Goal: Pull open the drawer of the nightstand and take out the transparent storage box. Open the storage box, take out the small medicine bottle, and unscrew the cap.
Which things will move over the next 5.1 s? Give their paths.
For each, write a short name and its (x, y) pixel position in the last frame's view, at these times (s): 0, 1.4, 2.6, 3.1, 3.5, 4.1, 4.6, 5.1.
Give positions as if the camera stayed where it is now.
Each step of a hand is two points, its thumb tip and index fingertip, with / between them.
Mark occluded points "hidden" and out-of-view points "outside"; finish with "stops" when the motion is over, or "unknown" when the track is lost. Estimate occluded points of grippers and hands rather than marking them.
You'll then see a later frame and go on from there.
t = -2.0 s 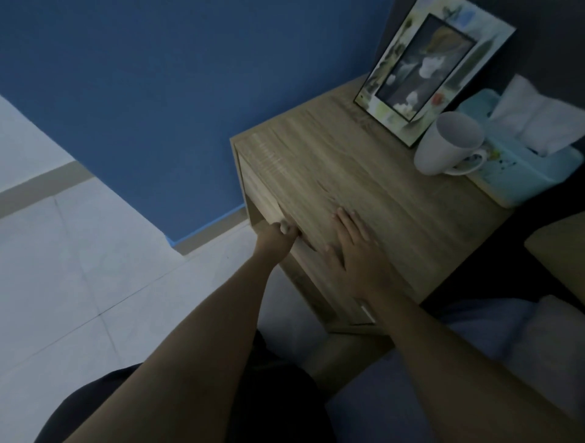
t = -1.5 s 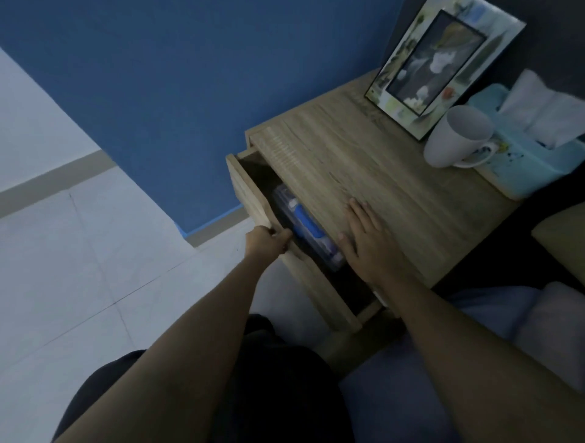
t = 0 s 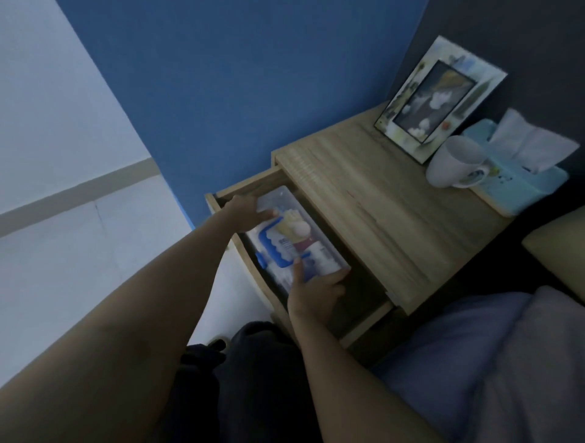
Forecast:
transparent storage box with blue handle: (292, 242) (348, 159) (354, 161) (357, 160) (355, 163) (354, 162) (369, 157) (369, 157)
small clear medicine bottle: hidden hidden hidden (362, 147) (362, 147) (370, 126) (391, 157) (420, 176)
pink bottle cap: (301, 229) (301, 229) (301, 229) (301, 229) (301, 229) (371, 114) (399, 146) (439, 167)
left hand: (278, 211)/(261, 207) (320, 143)/(296, 155) (311, 176)/(297, 147) (311, 173)/(296, 144) (309, 174)/(296, 144) (307, 168)/(300, 146) (379, 146)/(374, 140) (427, 181)/(416, 169)
right hand: (298, 258)/(347, 264) (389, 154)/(406, 136) (386, 156)/(392, 124) (418, 93)/(433, 67) (376, 135)/(365, 127) (366, 129)/(368, 117) (376, 169)/(398, 123) (404, 192)/(413, 156)

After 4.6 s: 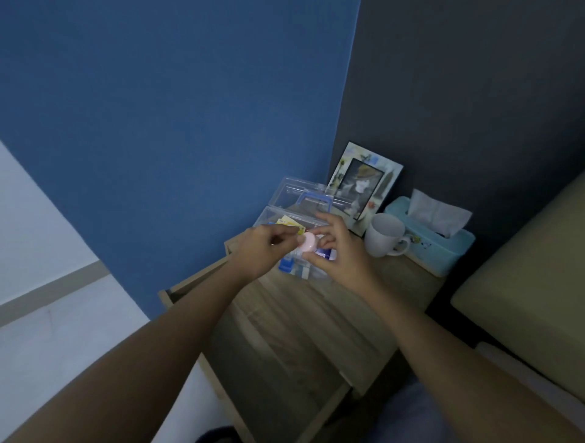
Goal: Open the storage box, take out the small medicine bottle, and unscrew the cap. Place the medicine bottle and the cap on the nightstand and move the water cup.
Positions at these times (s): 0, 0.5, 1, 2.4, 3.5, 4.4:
small clear medicine bottle: (311, 246) (328, 264) (341, 274) (363, 309) (366, 305) (369, 303)
pink bottle cap: (307, 241) (325, 257) (337, 271) (332, 288) (348, 305) (350, 302)
left hand: (300, 238)/(298, 231) (334, 268)/(327, 257) (343, 268)/(322, 273) (336, 296)/(330, 288) (352, 313)/(342, 298) (340, 307)/(332, 289)
right hand: (302, 256)/(313, 217) (321, 278)/(325, 245) (332, 282)/(335, 254) (356, 319)/(362, 302) (363, 315)/(370, 300) (386, 275)/(390, 270)

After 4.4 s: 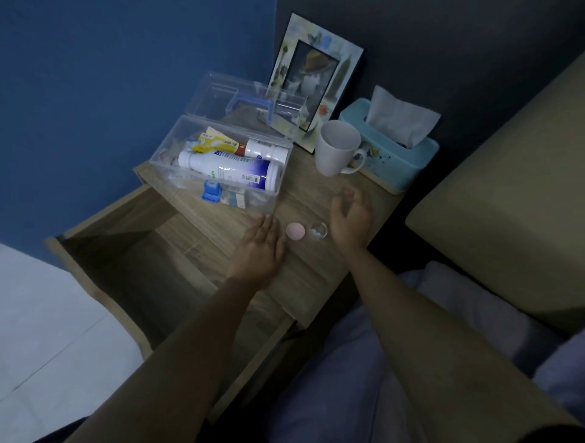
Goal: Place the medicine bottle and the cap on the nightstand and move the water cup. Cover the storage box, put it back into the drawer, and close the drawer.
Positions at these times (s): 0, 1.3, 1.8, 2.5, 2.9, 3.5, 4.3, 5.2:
transparent storage box with blue handle: (224, 164) (224, 164) (224, 164) (224, 164) (224, 164) (227, 159) (212, 149) (212, 148)
white mug: (336, 148) (329, 151) (316, 185) (315, 180) stops
left hand: (283, 237)/(275, 217) (281, 240)/(274, 222) (281, 240)/(273, 223) (276, 236)/(268, 214) (199, 159)/(174, 133) (184, 150)/(161, 140) (162, 129)/(167, 147) (168, 138)/(161, 149)
right hand: (336, 196)/(342, 190) (359, 140)/(348, 144) (345, 173)/(332, 180) (369, 144)/(365, 155) (306, 96)/(304, 111) (296, 86)/(307, 107) (260, 182)/(270, 150) (230, 158)/(229, 133)

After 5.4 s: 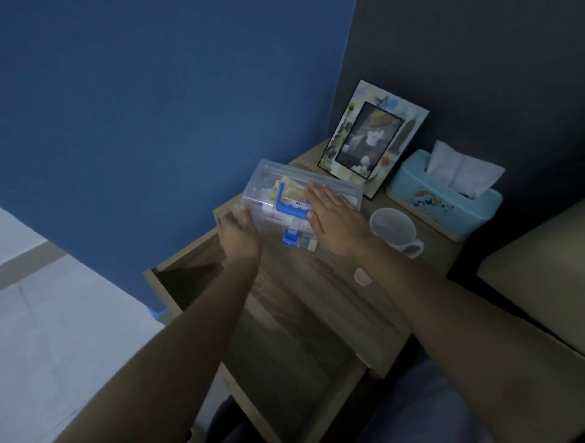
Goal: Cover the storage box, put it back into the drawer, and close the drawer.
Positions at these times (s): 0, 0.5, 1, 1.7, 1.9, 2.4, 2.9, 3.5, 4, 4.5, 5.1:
transparent storage box with blue handle: (300, 203) (299, 203) (299, 203) (299, 201) (302, 200) (282, 195) (281, 194) (247, 205) (236, 313) (250, 315) (254, 317)
left hand: (243, 206)/(239, 215) (283, 245)/(291, 239) (287, 230)/(289, 241) (234, 205)/(234, 214) (262, 181)/(238, 183) (246, 182)/(228, 200) (245, 180)/(228, 200) (199, 184)/(183, 207) (185, 272)/(180, 268) (217, 285)/(205, 274) (223, 293)/(212, 288)
right hand: (311, 210)/(309, 186) (311, 211)/(309, 186) (297, 223)/(308, 186) (297, 223)/(308, 184) (297, 224)/(308, 185) (289, 195)/(291, 172) (300, 174)/(341, 161) (273, 195)/(330, 188) (253, 331)/(325, 300) (256, 341)/(318, 328) (261, 341)/(311, 327)

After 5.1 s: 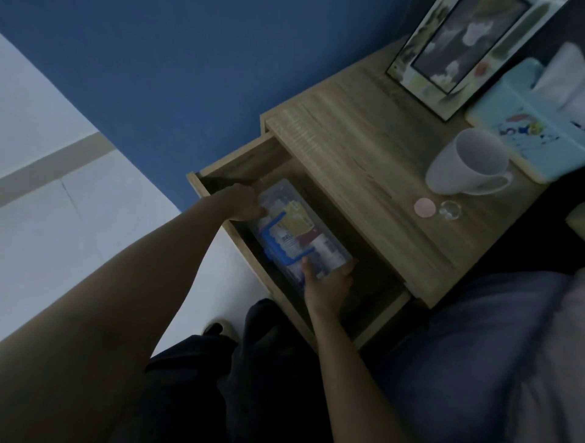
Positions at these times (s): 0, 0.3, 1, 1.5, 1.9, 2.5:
wooden nightstand drawer: (288, 247) (288, 247) (286, 248) (303, 238) (313, 212) (322, 213)
left hand: (266, 207)/(254, 202) (267, 208)/(259, 202) (240, 205)/(200, 191) (270, 178)/(251, 167) (287, 158)/(301, 161) (302, 167)/(294, 170)
right hand: (303, 259)/(355, 253) (304, 258)/(356, 253) (334, 226)/(356, 193) (347, 226)/(358, 195) (347, 229)/(356, 197) (343, 228)/(353, 195)

